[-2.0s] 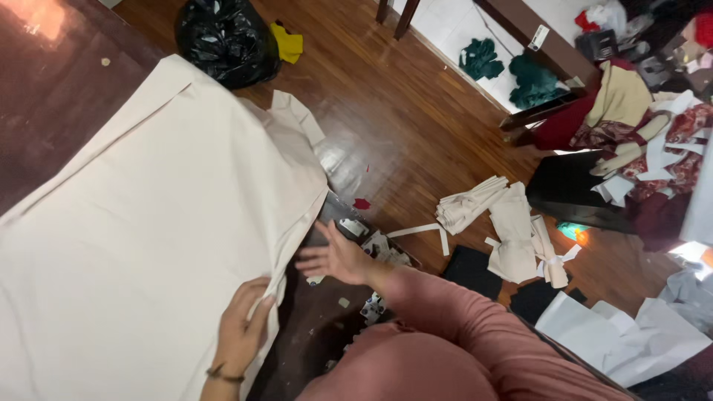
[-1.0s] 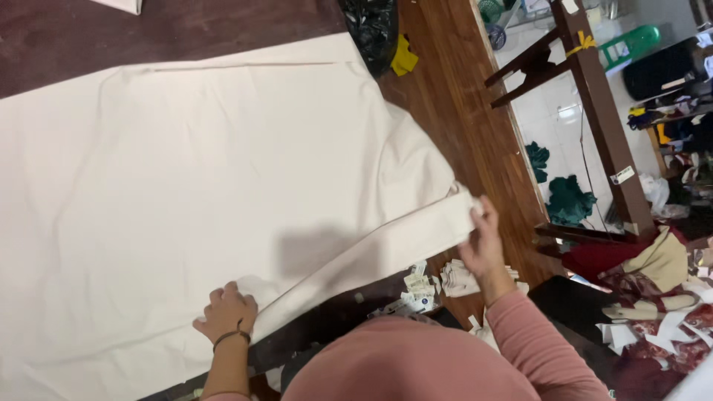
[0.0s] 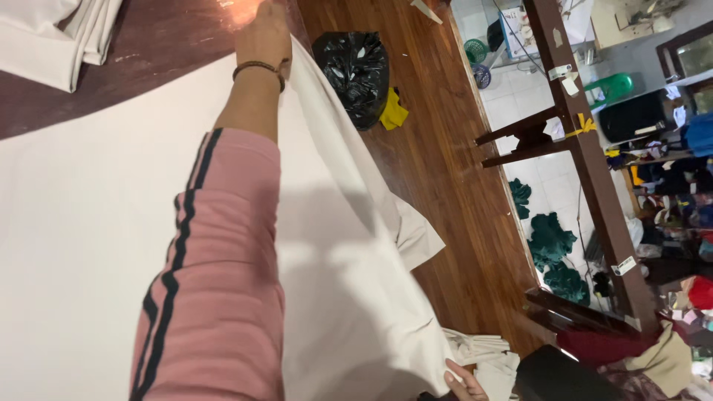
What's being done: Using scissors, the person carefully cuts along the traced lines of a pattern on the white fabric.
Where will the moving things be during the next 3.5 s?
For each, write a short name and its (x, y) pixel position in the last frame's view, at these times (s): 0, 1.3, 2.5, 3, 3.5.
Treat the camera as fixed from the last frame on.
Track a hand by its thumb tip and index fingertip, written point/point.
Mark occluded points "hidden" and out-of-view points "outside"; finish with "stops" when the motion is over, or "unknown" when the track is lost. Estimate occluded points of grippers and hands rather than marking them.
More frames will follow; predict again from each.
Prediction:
large white fabric sheet: (123, 239) (71, 340) stops
left hand: (269, 72)/(276, 22) outside outside outside outside
right hand: (448, 376)/(449, 361) outside/(302, 381) outside outside outside

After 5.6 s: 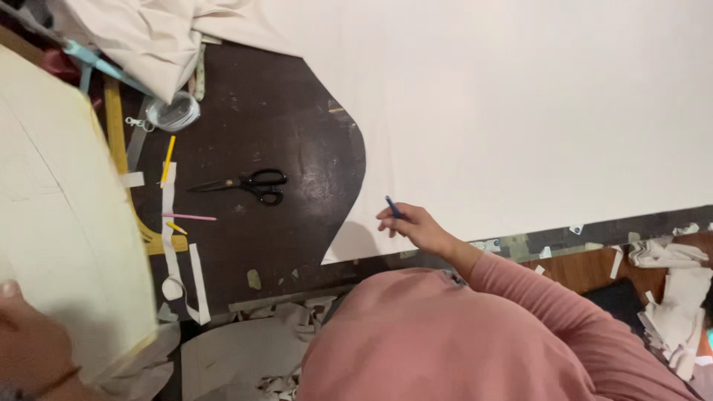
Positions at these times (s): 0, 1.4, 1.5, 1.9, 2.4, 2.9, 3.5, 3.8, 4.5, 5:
cardboard sleeve pattern: hidden (457, 84) (452, 35) (450, 122) (448, 132) (439, 136) (436, 137) (440, 141) (435, 140) (429, 142)
blue pencil: (394, 209) (590, 34) (596, 57) (504, 198) (537, 182) (594, 163) (593, 160) (594, 165) (590, 169) (585, 169)
right hand: (385, 221)/(378, 221) (654, 28)/(638, 6) (648, 31)/(636, 16) (511, 187)/(496, 183) (541, 180)/(541, 168) (574, 172)/(583, 170) (580, 167)/(585, 166) (580, 172)/(586, 172) (578, 174)/(584, 176) (574, 176)/(580, 178)

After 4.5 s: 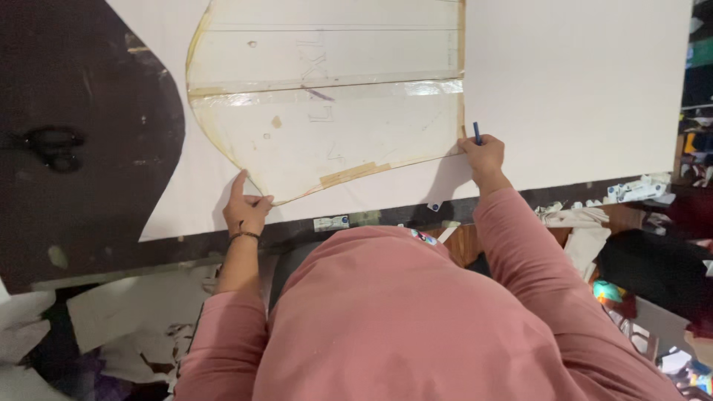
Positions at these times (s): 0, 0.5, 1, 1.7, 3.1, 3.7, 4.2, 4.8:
blue pencil: (478, 135) (475, 135) (475, 134) (479, 135) (471, 135) (476, 137) (476, 138) (318, 134)
left hand: (267, 198)/(242, 174) (266, 199)/(241, 175) (264, 198)/(241, 173) (265, 199)/(244, 174) (262, 203)/(240, 178) (263, 204)/(241, 177) (263, 203)/(242, 177) (205, 161)/(216, 143)
right hand: (460, 142)/(467, 144) (457, 143)/(464, 146) (459, 141)/(465, 143) (459, 141)/(467, 144) (459, 145)/(463, 146) (456, 145)/(463, 146) (458, 147)/(465, 148) (311, 115)/(308, 123)

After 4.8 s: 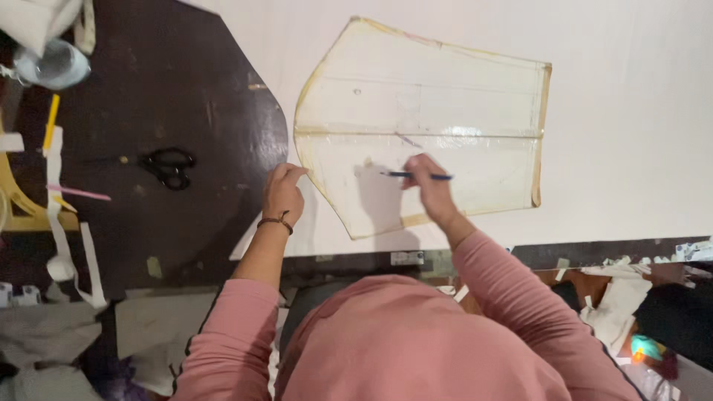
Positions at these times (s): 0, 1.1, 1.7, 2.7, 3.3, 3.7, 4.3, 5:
blue pencil: (417, 175) (337, 193) (379, 231) (310, 100) (306, 94) (347, 38) (366, 8) (435, 31)
left hand: (297, 186)/(309, 171) (302, 148)/(303, 126) (300, 141)/(304, 128) (325, 189)/(331, 133) (322, 157)/(334, 129) (330, 152)/(334, 121) (318, 154)/(336, 120) (363, 147)/(365, 105)
right hand: (415, 158)/(407, 164) (329, 192)/(327, 187) (376, 227)/(370, 229) (303, 107)/(301, 104) (302, 99)/(298, 92) (337, 44)/(336, 39) (359, 10)/(358, 7) (430, 31)/(429, 27)

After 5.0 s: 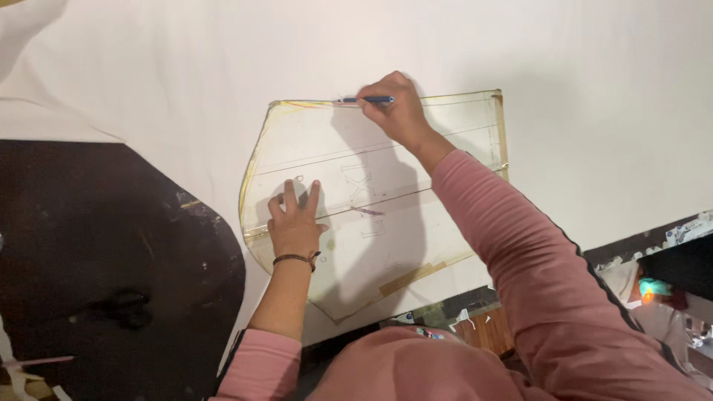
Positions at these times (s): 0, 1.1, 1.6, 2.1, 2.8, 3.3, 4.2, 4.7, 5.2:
large white fabric sheet: (446, 72) (446, 72) (446, 72) (446, 72) (446, 72) (446, 72) (446, 72) (404, 29) (361, 57)
blue pencil: (367, 100) (529, 107) (534, 200) (549, 259) (363, 320) (437, 280) (489, 186) (210, 128) (117, 167)
left hand: (325, 225)/(316, 183) (321, 225)/(310, 183) (321, 223)/(309, 184) (328, 226)/(319, 186) (331, 315)/(328, 294) (330, 312)/(325, 291) (300, 318)/(276, 306) (295, 325)/(259, 315) (207, 367)/(176, 353)
right hand: (361, 100)/(358, 98) (523, 105)/(524, 98) (525, 201)/(527, 194) (536, 262)/(533, 256) (354, 330)/(352, 321) (427, 286)/(427, 276) (469, 192)/(458, 178) (203, 156)/(194, 134) (121, 196)/(108, 175)

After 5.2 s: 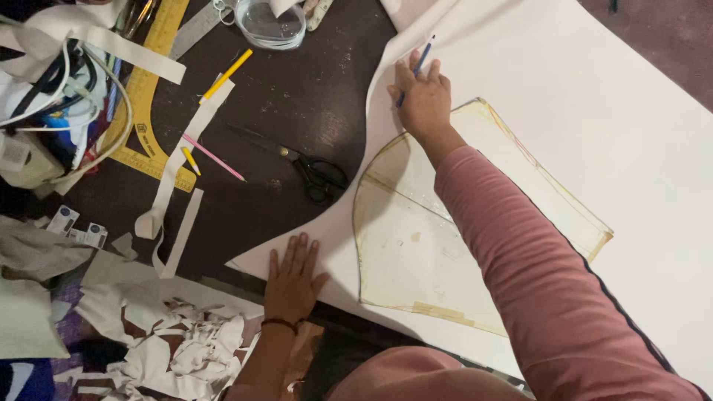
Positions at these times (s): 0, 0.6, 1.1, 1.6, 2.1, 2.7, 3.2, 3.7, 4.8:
large white fabric sheet: (563, 139) (421, 181) stops
cardboard sleeve pattern: (451, 228) (451, 228) (461, 230) (611, 258) (654, 333) (661, 333) (661, 335) (636, 327) (635, 321)
blue pencil: (418, 67) (451, 183) (577, 169) (695, 335) (648, 354) (659, 362) (657, 362) outside outside
left hand: (328, 273)/(316, 241) (292, 187)/(304, 152) (349, 277)/(343, 256) (430, 300)/(432, 281) (523, 354)/(524, 334) (528, 324)/(530, 306) (521, 315)/(532, 309) (510, 320)/(523, 307) (511, 321)/(523, 307)
right hand: (391, 88)/(399, 65) (432, 204)/(428, 195) (522, 195)/(547, 177) (674, 315)/(671, 323) (612, 357)/(627, 349) (621, 360)/(639, 343) (618, 361)/(636, 344) (649, 386)/(656, 385) (616, 394)/(623, 397)

